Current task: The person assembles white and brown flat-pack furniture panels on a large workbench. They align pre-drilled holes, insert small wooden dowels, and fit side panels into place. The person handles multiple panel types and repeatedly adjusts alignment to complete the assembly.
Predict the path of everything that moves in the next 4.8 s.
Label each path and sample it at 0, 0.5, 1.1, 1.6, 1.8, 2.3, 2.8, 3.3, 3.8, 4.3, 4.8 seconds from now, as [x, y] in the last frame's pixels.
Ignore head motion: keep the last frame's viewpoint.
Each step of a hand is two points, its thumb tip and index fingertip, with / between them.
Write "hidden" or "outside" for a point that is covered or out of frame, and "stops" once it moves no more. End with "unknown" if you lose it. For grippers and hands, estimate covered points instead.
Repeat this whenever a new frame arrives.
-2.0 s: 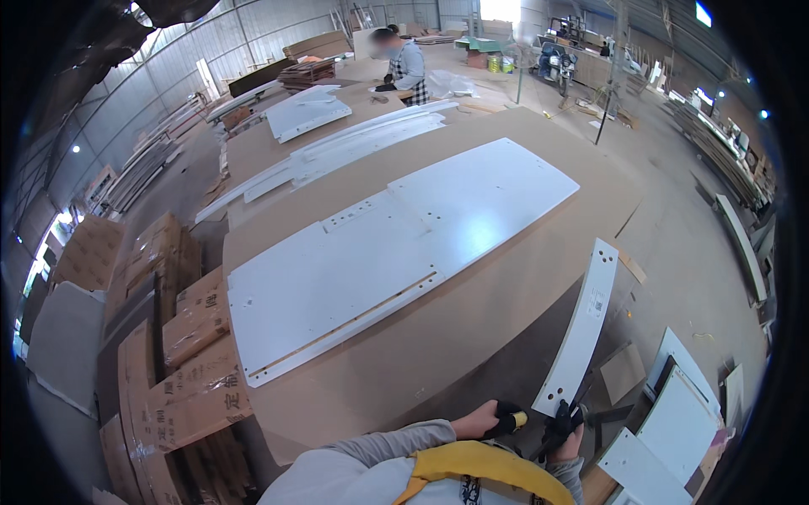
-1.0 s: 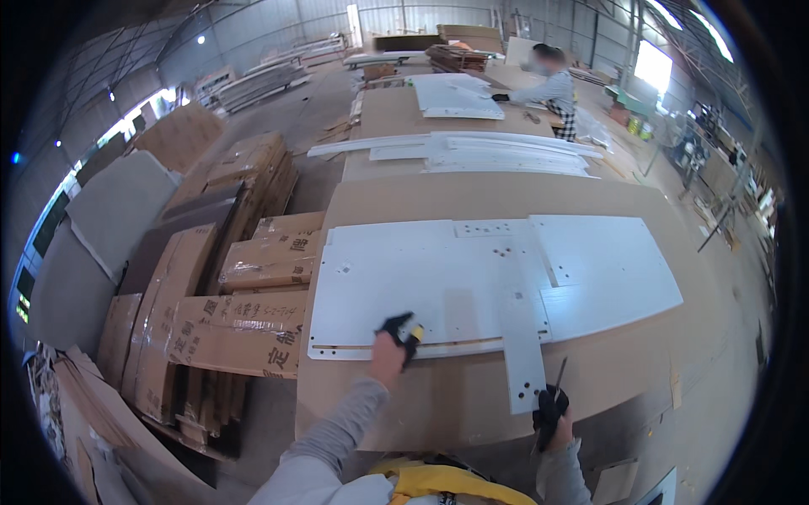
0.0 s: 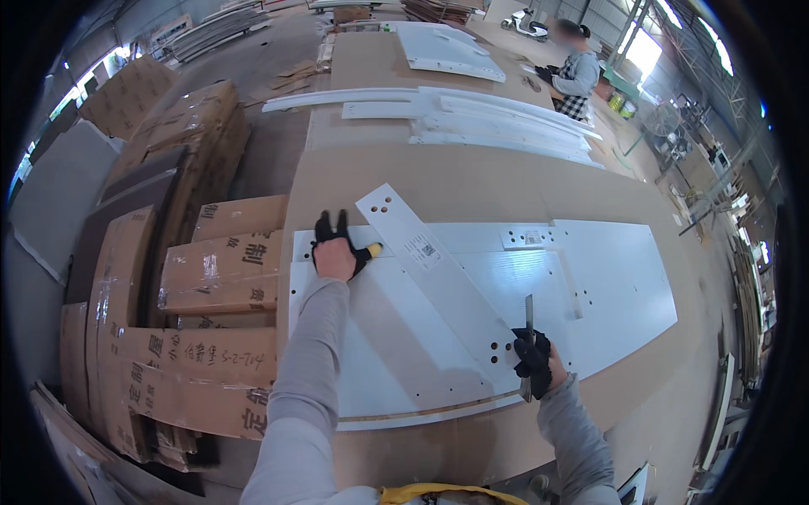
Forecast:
narrow white panel with clustered holes: [445, 280] [431, 252] [425, 255] [425, 249] [419, 249] [417, 253] [434, 291] [437, 304] [401, 236] stops
plain narrow white panel: [392, 240] [392, 240] [392, 240] [392, 240] [392, 240] [392, 240] [421, 239] [421, 224] [207, 352] [355, 383] [398, 411]
flat metal scraper blade: [528, 343] [536, 284] [527, 255] [525, 254] [523, 254] [499, 261] [468, 308] [473, 313] [446, 219] [456, 314] [528, 400]
left hand: [365, 249]/[342, 220] [337, 232]/[330, 214] [343, 254]/[334, 239] [340, 250]/[331, 237] [338, 251]/[331, 242] [304, 249]/[295, 242] [421, 254]/[417, 228] [406, 221]/[404, 209] [220, 391]/[198, 372] [333, 416]/[328, 398] [371, 421]/[375, 414]
right hand: [520, 342]/[514, 335] [529, 285]/[522, 281] [518, 257]/[518, 247] [514, 256]/[515, 241] [511, 258]/[513, 242] [500, 265]/[502, 262] [466, 328]/[480, 321] [479, 332]/[485, 328] [458, 242]/[457, 231] [466, 328]/[474, 325] [525, 387]/[525, 396]

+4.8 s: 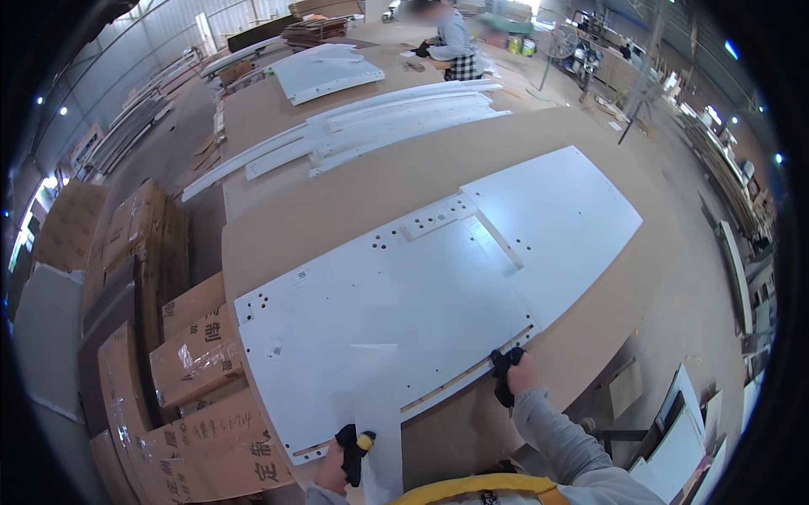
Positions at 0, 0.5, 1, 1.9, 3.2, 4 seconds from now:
plain narrow white panel: [375, 423] [429, 438] [619, 458] outside stops
long white panel: hidden [647, 498] [647, 498] [647, 498] [634, 500] [429, 370]
flat metal scraper blade: [506, 366] [508, 394] [552, 487] outside outside [509, 339]
left hand: [360, 439]/[364, 432] [412, 415]/[411, 409] [586, 446]/[583, 446] [599, 449]/[595, 451] [497, 449]/[488, 442] [278, 432]/[273, 428]
right hand: [497, 356]/[502, 364] [500, 401]/[491, 392] [596, 482]/[589, 479] outside outside [508, 337]/[502, 347]

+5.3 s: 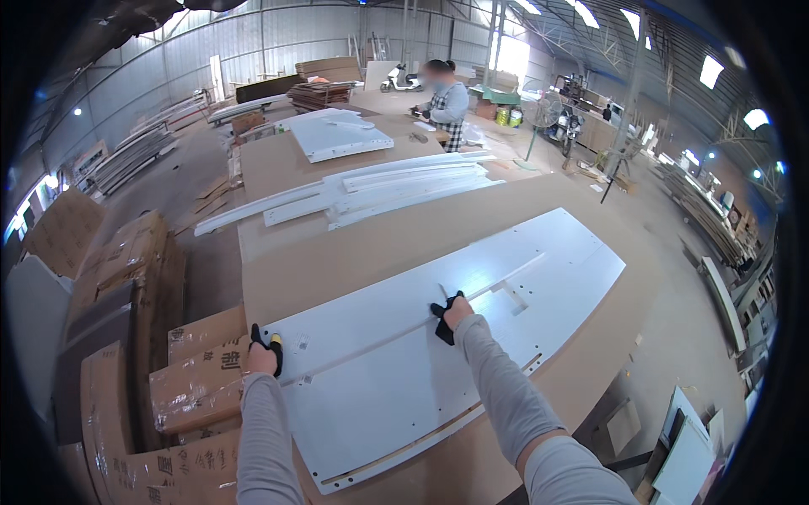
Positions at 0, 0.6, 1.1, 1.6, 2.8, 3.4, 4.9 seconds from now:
long white panel: [411, 294] [401, 288] [462, 273] [530, 304] hidden hidden hidden
wide white grooved panel: [685, 461] [685, 461] [685, 461] [685, 461] [677, 480] [681, 498] hidden
flat metal scraper blade: [446, 303] [512, 453] outside outside outside outside outside
left hand: [274, 344]/[251, 328] [259, 319]/[252, 327] [343, 288]/[340, 280] [593, 487]/[588, 485] [607, 498]/[605, 498] [630, 465]/[625, 473] outside
right hand: [435, 306]/[451, 301] [434, 337]/[437, 330] outside outside outside outside outside

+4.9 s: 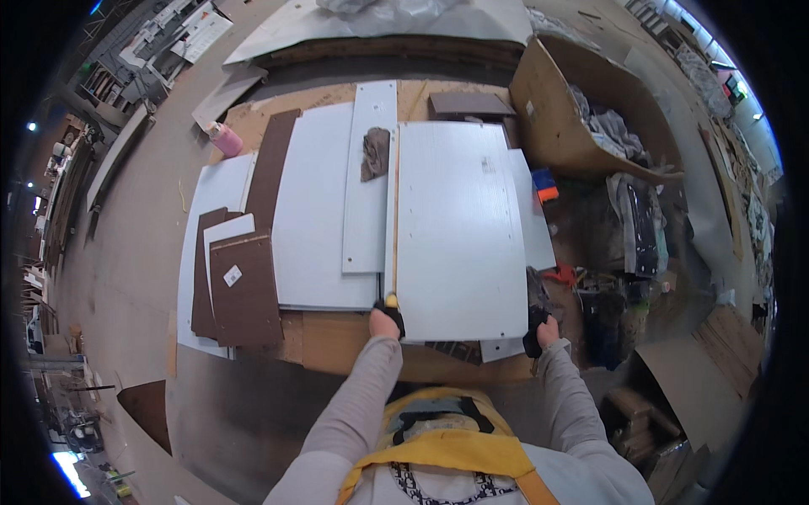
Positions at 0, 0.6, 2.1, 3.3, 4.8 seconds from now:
wide white grooved panel: [460, 227] [459, 214] [480, 207] stops
long white panel: [368, 177] [368, 177] [368, 177] [361, 174] [298, 472]
short brown panel with label: [243, 288] [243, 288] [249, 256] [233, 257] [233, 257]
flat metal scraper blade: [536, 347] hidden [415, 312] [419, 253] [310, 418]
left hand: [393, 305]/[389, 308] [399, 307]/[388, 301] [298, 310]/[298, 308] [311, 306]/[310, 296] outside
right hand: [537, 321]/[535, 319] [537, 336]/[535, 332] [400, 298]/[411, 296] [417, 257]/[420, 254] [263, 411]/[268, 411]

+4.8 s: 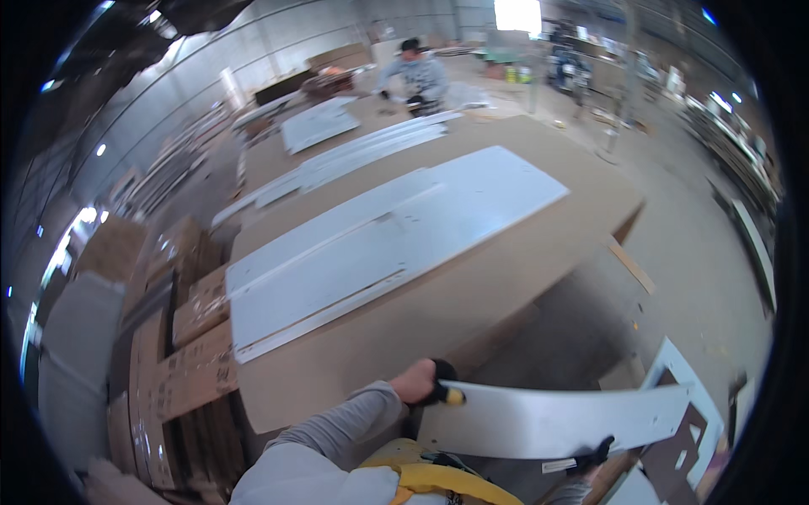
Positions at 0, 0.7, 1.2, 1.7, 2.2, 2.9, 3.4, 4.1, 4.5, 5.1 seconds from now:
long white panel: [556, 420] [370, 288] [358, 298] [370, 278] stops
short brown panel with label: [676, 458] [676, 458] [676, 458] [676, 458] [676, 458] [676, 458] [672, 456] outside outside outside
flat metal scraper blade: [571, 462] [371, 304] [367, 311] [441, 380] [535, 429] outside [585, 498] outside outside outside
left hand: [452, 390]/[454, 383] [256, 323]/[245, 320] [244, 335]/[241, 330] [270, 283]/[263, 277] [546, 368]/[562, 358] [600, 427]/[598, 430] [622, 421]/[613, 424] [625, 459]/[615, 469] [637, 447]/[629, 449] [643, 451]/[636, 451]
right hand: [612, 440]/[602, 428] [384, 269]/[383, 277] [365, 286]/[364, 287] [432, 360]/[424, 361] [531, 429]/[524, 420] outside [592, 492]/[589, 488] outside outside outside

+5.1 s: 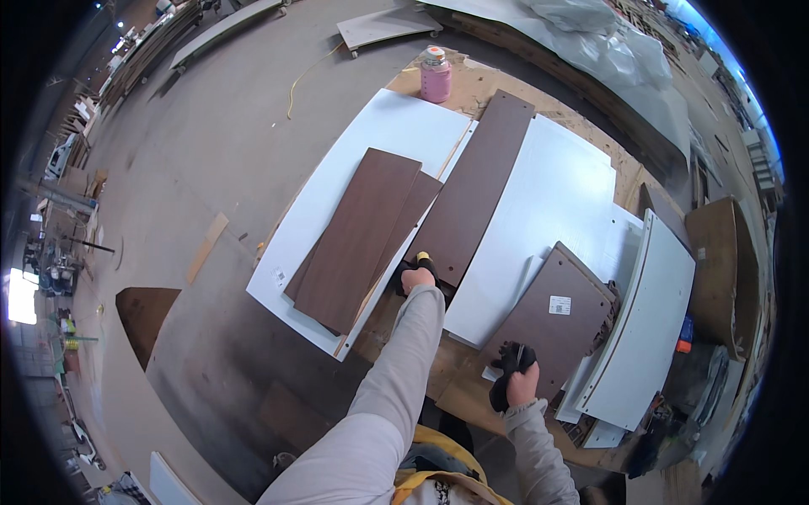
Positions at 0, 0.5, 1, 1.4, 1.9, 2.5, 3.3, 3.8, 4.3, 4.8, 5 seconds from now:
long brown panel: [475, 187] [474, 203] [396, 472] outside outside outside outside outside outside outside outside
flat metal scraper blade: [518, 360] [520, 334] [451, 429] [390, 490] outside outside outside outside outside outside outside
left hand: [417, 265]/[415, 273] [442, 264]/[429, 270] outside outside outside outside outside outside outside outside outside
right hand: [510, 356]/[510, 350] [508, 335]/[504, 331] [465, 303]/[445, 306] [346, 476]/[358, 478] outside outside outside outside outside outside outside

